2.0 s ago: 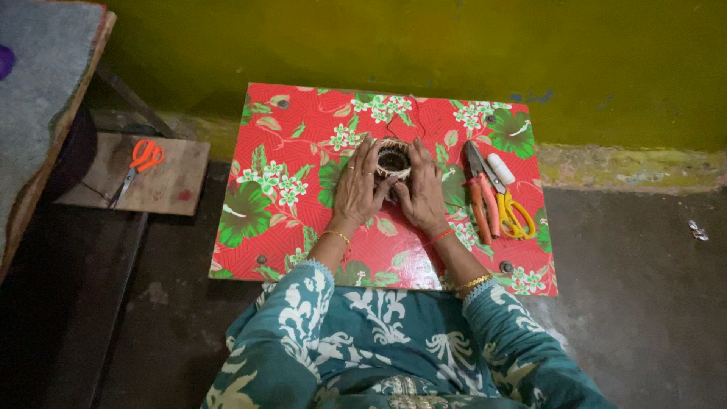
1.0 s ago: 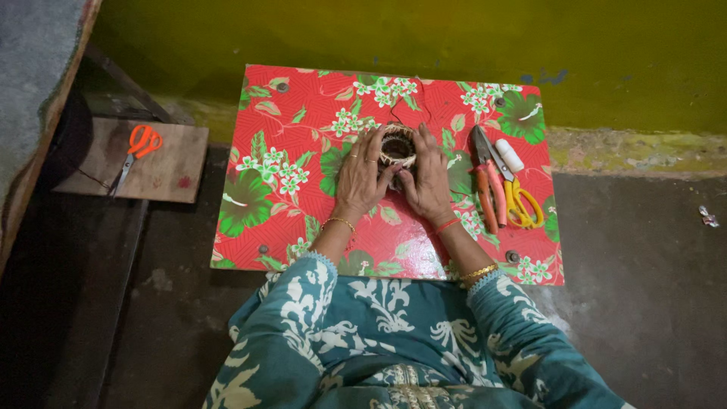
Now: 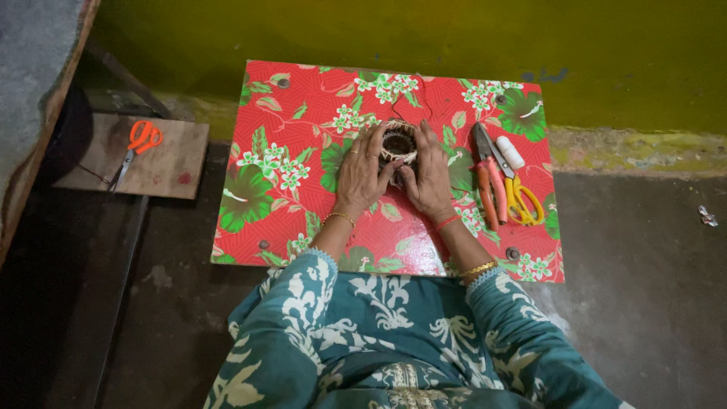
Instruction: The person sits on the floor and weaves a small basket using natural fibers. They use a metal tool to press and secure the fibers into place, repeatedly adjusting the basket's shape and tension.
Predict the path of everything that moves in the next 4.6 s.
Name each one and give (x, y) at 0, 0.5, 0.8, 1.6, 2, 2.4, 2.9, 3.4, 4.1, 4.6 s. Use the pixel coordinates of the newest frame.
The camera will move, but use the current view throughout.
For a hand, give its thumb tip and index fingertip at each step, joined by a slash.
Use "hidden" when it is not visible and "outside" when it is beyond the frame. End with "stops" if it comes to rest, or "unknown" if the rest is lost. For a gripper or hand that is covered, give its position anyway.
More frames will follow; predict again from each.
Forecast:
flat dark metal file: hidden (436, 161) (436, 161) (440, 172) (454, 150) (523, 123) (440, 148) (419, 150) (420, 154) (464, 140)
left hand: (400, 161)/(380, 122) (398, 158)/(376, 118) (400, 160)/(379, 120) (404, 172)/(375, 127) (406, 174)/(384, 130) (409, 176)/(384, 129) (410, 174)/(379, 125) (403, 165)/(382, 125) (400, 161)/(382, 124) (382, 159)/(345, 142)
right hand: (399, 166)/(420, 127) (423, 155)/(437, 125) (465, 152)/(465, 143) (431, 170)/(447, 166) (454, 150)/(463, 142) (514, 123)/(514, 128) (428, 163)/(437, 147) (418, 172)/(429, 150) (420, 176)/(430, 153) (451, 155)/(466, 146)

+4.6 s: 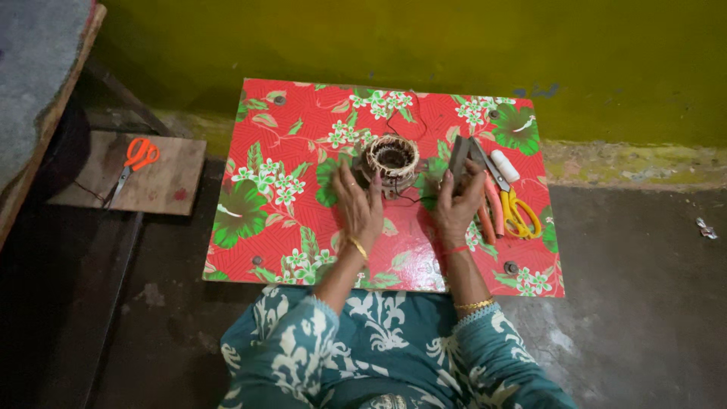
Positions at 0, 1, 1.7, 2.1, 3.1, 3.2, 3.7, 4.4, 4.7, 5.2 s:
flat dark metal file: (454, 169) (444, 170) (430, 192) (427, 200) (425, 201) (424, 201) (427, 206) (409, 202) (405, 201) (402, 196)
left hand: (378, 176)/(340, 158) (376, 180)/(364, 169) (358, 162)/(364, 150) (359, 131)/(353, 130) (400, 161)/(381, 154) (405, 173)/(391, 172) (388, 152)/(385, 157) (381, 143)/(381, 150) stops
right hand: (447, 171)/(461, 162) (439, 165)/(452, 154) (434, 179)/(429, 183) (432, 189)/(428, 195) (430, 189)/(428, 197) (429, 188)/(427, 197) (430, 191)/(428, 192) (408, 194)/(412, 170) (404, 193)/(406, 172) (404, 190)/(404, 169)

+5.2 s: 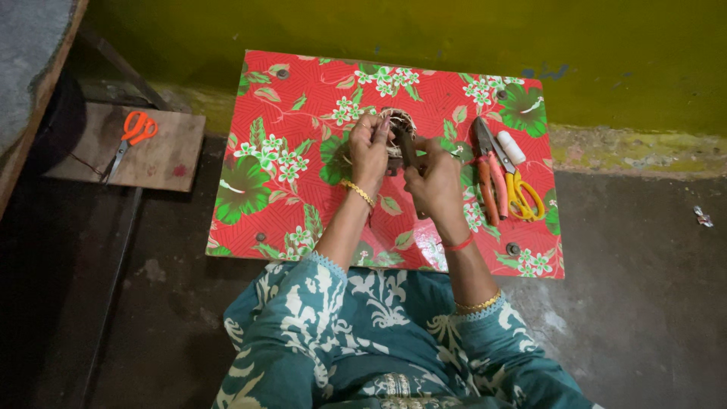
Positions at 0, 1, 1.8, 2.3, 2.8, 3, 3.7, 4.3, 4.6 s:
flat dark metal file: (412, 174) (416, 166) (414, 167) (422, 168) (416, 174) (418, 166) (417, 165) (427, 168) (412, 167)
right hand: (414, 169)/(414, 148) (414, 158)/(412, 139) (412, 160)/(412, 143) (418, 160)/(416, 143) (415, 166)/(409, 154) (414, 156)/(413, 144) (412, 153)/(410, 142) (416, 156)/(417, 146) (408, 160)/(405, 141)

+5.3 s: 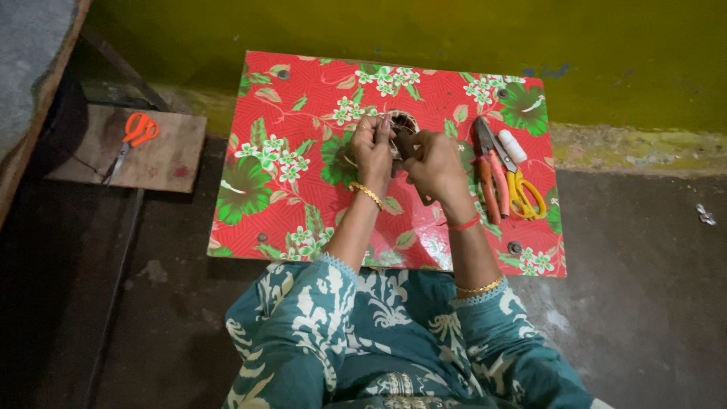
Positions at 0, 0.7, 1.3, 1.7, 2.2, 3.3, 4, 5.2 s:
flat dark metal file: (415, 167) (415, 169) (416, 168) (426, 170) (422, 181) (435, 215) (433, 191) (431, 183)
left hand: (386, 119)/(386, 130) (386, 118)/(386, 126) (386, 119)/(387, 127) (385, 119)/(386, 131) (386, 121)/(388, 129) (399, 163)/(401, 159) (390, 154)/(396, 155) (415, 150)/(405, 148)
right hand: (410, 159)/(407, 146) (411, 161)/(409, 147) (413, 159)/(408, 143) (422, 162)/(417, 147) (416, 169)/(414, 159) (433, 215)/(436, 197) (435, 206)/(440, 171) (431, 195)/(434, 175)

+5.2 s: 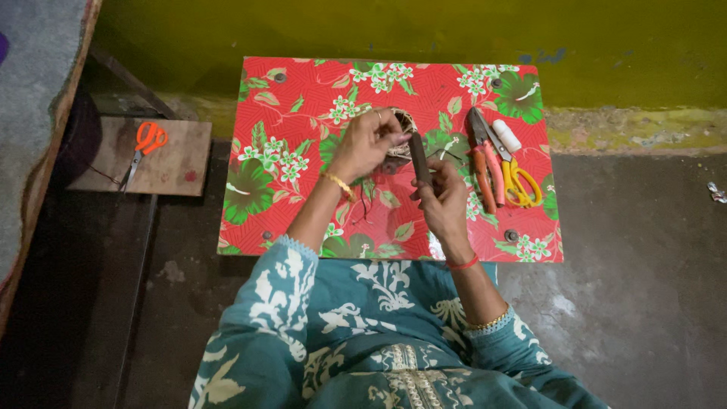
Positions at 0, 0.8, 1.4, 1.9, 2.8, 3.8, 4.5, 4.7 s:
flat dark metal file: (423, 172) (420, 170) (414, 166) (416, 166) (407, 167) (404, 168) (400, 164) (407, 156)
left hand: (403, 140)/(393, 138) (378, 170)/(358, 163) (394, 156)/(384, 159) (385, 138)/(385, 149) (368, 126)/(372, 136) (365, 128)/(372, 129) (363, 127)/(370, 133) (364, 128)/(370, 135)
right hand: (422, 184)/(425, 163) (421, 183)/(423, 161) (416, 179)/(416, 158) (418, 179)/(420, 152) (412, 181)/(408, 151) (411, 183)/(404, 154) (408, 179)/(397, 151) (413, 173)/(404, 142)

